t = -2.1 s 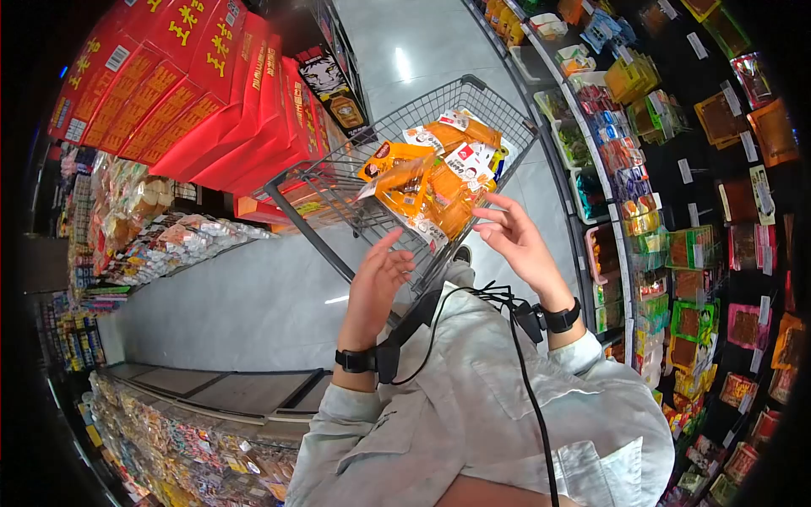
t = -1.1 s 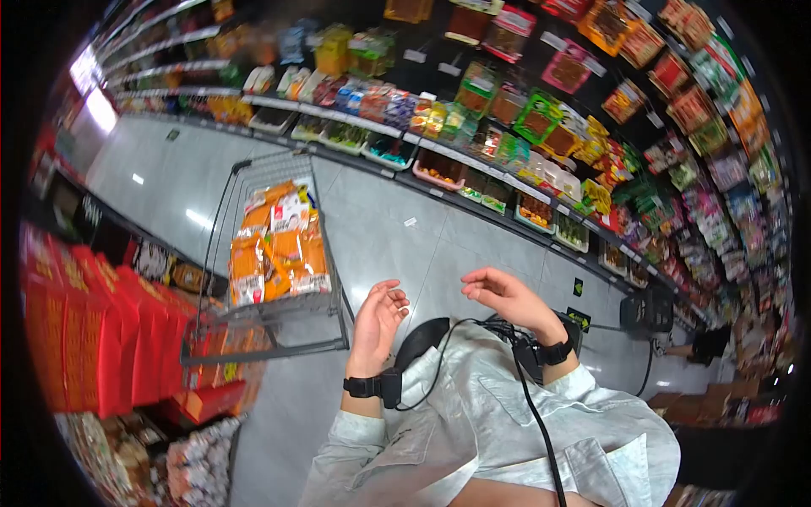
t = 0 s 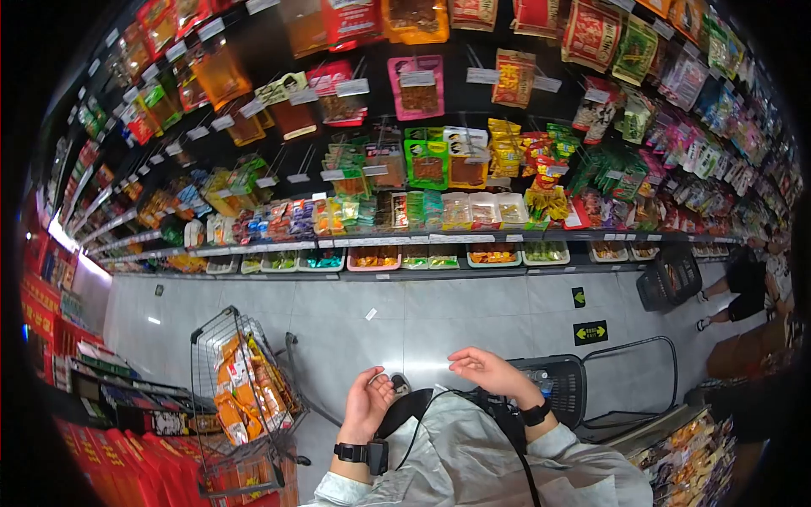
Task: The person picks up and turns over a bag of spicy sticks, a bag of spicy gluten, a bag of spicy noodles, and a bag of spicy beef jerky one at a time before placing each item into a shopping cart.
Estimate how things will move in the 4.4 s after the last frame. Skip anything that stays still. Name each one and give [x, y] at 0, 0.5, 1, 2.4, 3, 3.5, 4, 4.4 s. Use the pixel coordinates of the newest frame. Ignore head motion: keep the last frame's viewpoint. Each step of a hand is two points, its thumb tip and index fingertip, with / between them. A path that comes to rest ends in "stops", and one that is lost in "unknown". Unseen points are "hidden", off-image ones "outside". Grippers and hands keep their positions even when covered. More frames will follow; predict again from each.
red and clear skewer snack bag: [340, 96] [340, 96] [340, 96] [340, 96] [340, 96] [338, 99] [337, 106] [326, 127]
left hand: [371, 371]/[381, 371] [403, 277]/[410, 279] [368, 225]/[374, 225] [343, 178]/[350, 177] [291, 201]/[296, 200] [289, 168]/[294, 168] [294, 154]/[299, 153] [292, 145]/[306, 146]
right hand: [457, 370]/[450, 361] [480, 292]/[476, 283] [438, 203]/[434, 199] [389, 149]/[386, 149] [344, 132]/[344, 129] [350, 103]/[356, 99] [346, 100]/[343, 104] [333, 114]/[330, 119]

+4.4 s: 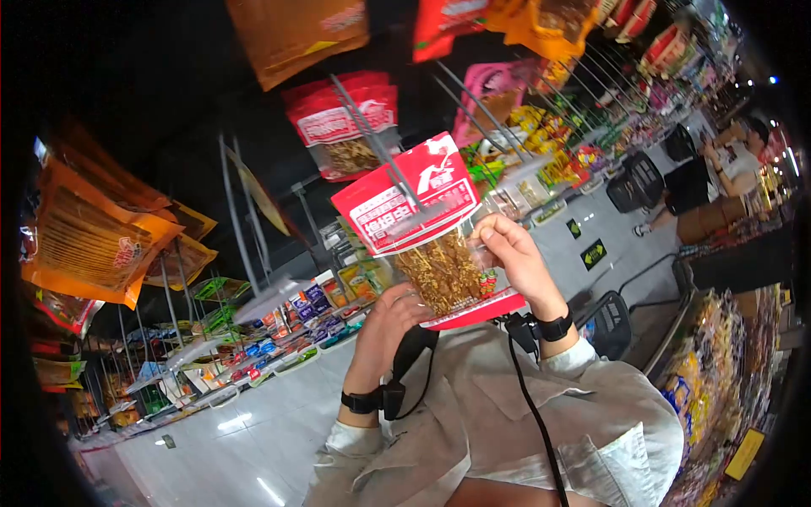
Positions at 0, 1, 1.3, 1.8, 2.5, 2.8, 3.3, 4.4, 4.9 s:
red and clear skewer snack bag: [426, 236] [443, 360] [444, 397] [468, 472] [425, 494] outside stops
left hand: [388, 302]/[408, 287] [503, 423]/[481, 420] [528, 467]/[503, 468] outside outside outside outside [580, 446]/[583, 446] [569, 381]/[571, 382]
right hand: [484, 229]/[475, 237] [505, 380]/[489, 372] [512, 438]/[491, 437] outside outside outside outside [612, 393]/[602, 390] [610, 328]/[599, 323]

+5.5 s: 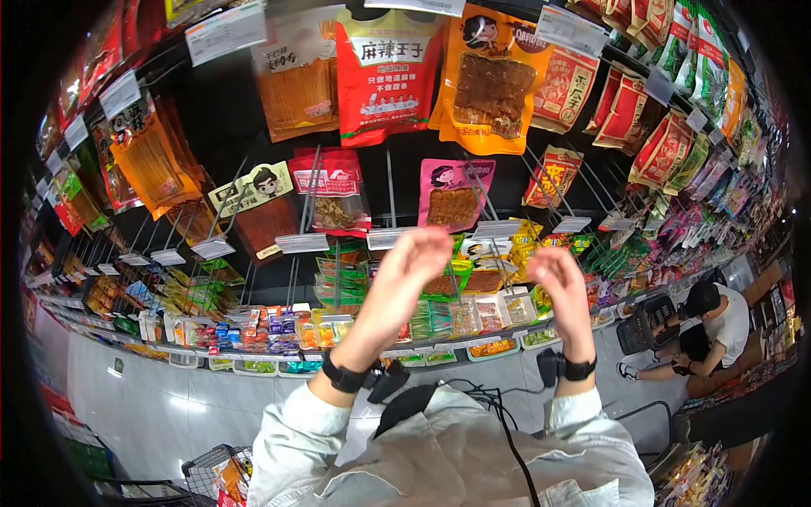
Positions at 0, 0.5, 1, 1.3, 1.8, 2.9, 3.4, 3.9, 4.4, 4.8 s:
orange snack bag with cartoon girl: [493, 84] [487, 82] [498, 109] [517, 129] [506, 221] [416, 424] [379, 478] outside outside outside
left hand: [441, 254]/[446, 236] [469, 122]/[443, 110] [498, 133]/[495, 120] [497, 166]/[496, 150] [469, 276]/[473, 253] [431, 483]/[422, 469] outside outside outside outside
right hand: [538, 269]/[538, 254] [512, 160]/[533, 139] [547, 173]/[548, 156] [558, 210]/[563, 188] [537, 298]/[542, 268] [464, 452]/[456, 442] outside outside outside outside

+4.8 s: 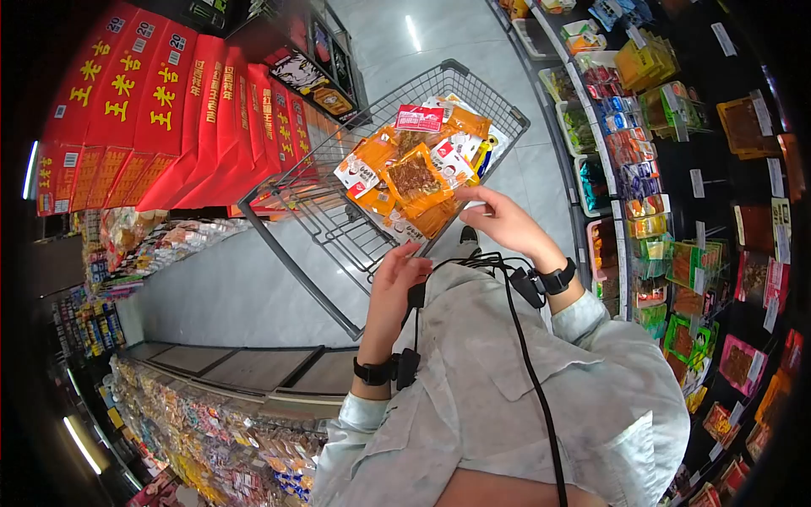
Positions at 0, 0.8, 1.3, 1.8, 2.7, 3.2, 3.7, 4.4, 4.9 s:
green and yellow gluten stick bag: [691, 266] [691, 266] [691, 266] [691, 266] [691, 266] [691, 266] [693, 264] [682, 297] [675, 303]
left hand: [414, 260]/[420, 245] [442, 369]/[450, 367] [499, 409]/[504, 407] [559, 416]/[560, 414] [676, 297]/[673, 299] [705, 273]/[704, 269] [710, 277]/[709, 276] [704, 260]/[702, 264] [697, 277]/[704, 269]
right hand: [464, 217]/[457, 194] [490, 411]/[498, 395] [516, 441]/[525, 427] [576, 430]/[582, 418] [693, 364]/[694, 354] [716, 297]/[710, 296] [713, 291]/[701, 284] [704, 317]/[690, 303] [715, 334]/[704, 317]

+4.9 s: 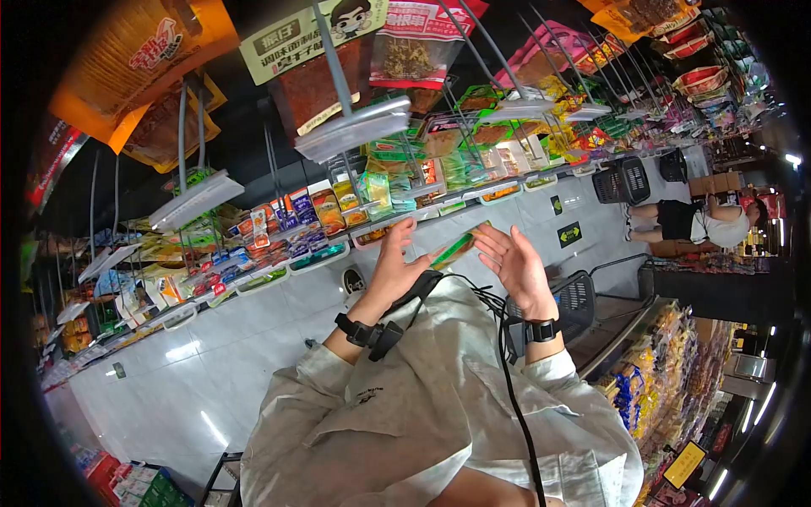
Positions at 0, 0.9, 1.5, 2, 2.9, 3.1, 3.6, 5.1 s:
green and yellow gluten stick bag: [456, 248] [410, 312] [409, 343] [460, 359] [452, 377] [437, 399] [425, 416] [352, 467]
left hand: [427, 254]/[411, 222] [465, 337]/[463, 324] [514, 418]/[499, 410] [536, 438]/[525, 431] [539, 455]/[531, 448] [514, 481]/[506, 474] [476, 501]/[469, 493] [524, 461]/[524, 455]
right hand: [515, 227]/[483, 228] [513, 316]/[498, 306] [524, 400]/[510, 393] [547, 418]/[539, 415] [552, 434]/[540, 432] [534, 461]/[522, 457] [489, 483]/[484, 480] [552, 431]/[544, 427]

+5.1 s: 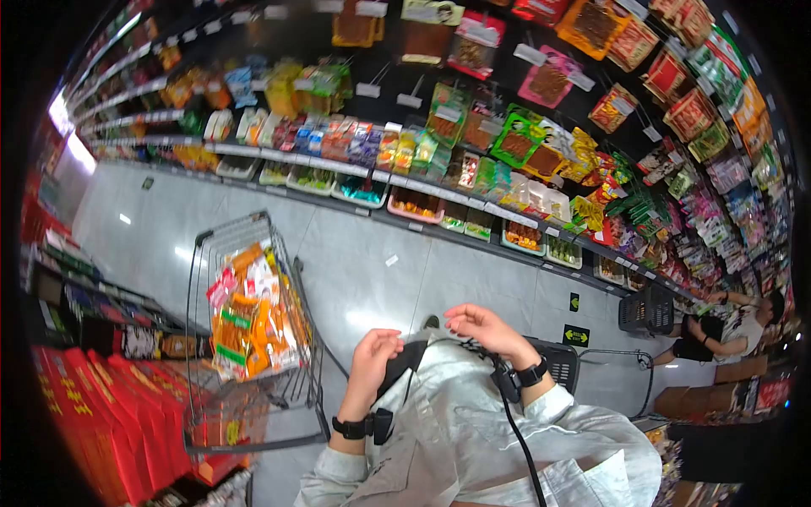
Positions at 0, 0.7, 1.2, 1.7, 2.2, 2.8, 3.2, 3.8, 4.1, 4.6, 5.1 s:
red and clear skewer snack bag: [475, 46] [475, 46] [475, 46] [475, 46] [475, 46] [479, 52] [471, 45] [478, 71] [477, 83] [432, 101] [344, 178]
left hand: [393, 340]/[399, 334] [533, 248]/[534, 249] [492, 177]/[494, 181] [436, 122]/[439, 125] [408, 87]/[410, 89] [423, 71]/[426, 75] [442, 63]/[447, 68] [464, 90]/[462, 88] [469, 103]/[467, 101] [431, 122]/[426, 121] [351, 226]/[348, 215]
right hand: [454, 325]/[446, 318] [545, 246]/[539, 241] [530, 195]/[526, 192] [492, 117]/[490, 116] [464, 66]/[470, 59] [489, 57]/[488, 61] [491, 49]/[489, 52] [499, 71]/[502, 72] [495, 84]/[492, 81] [457, 119]/[451, 116] [372, 181]/[369, 183]

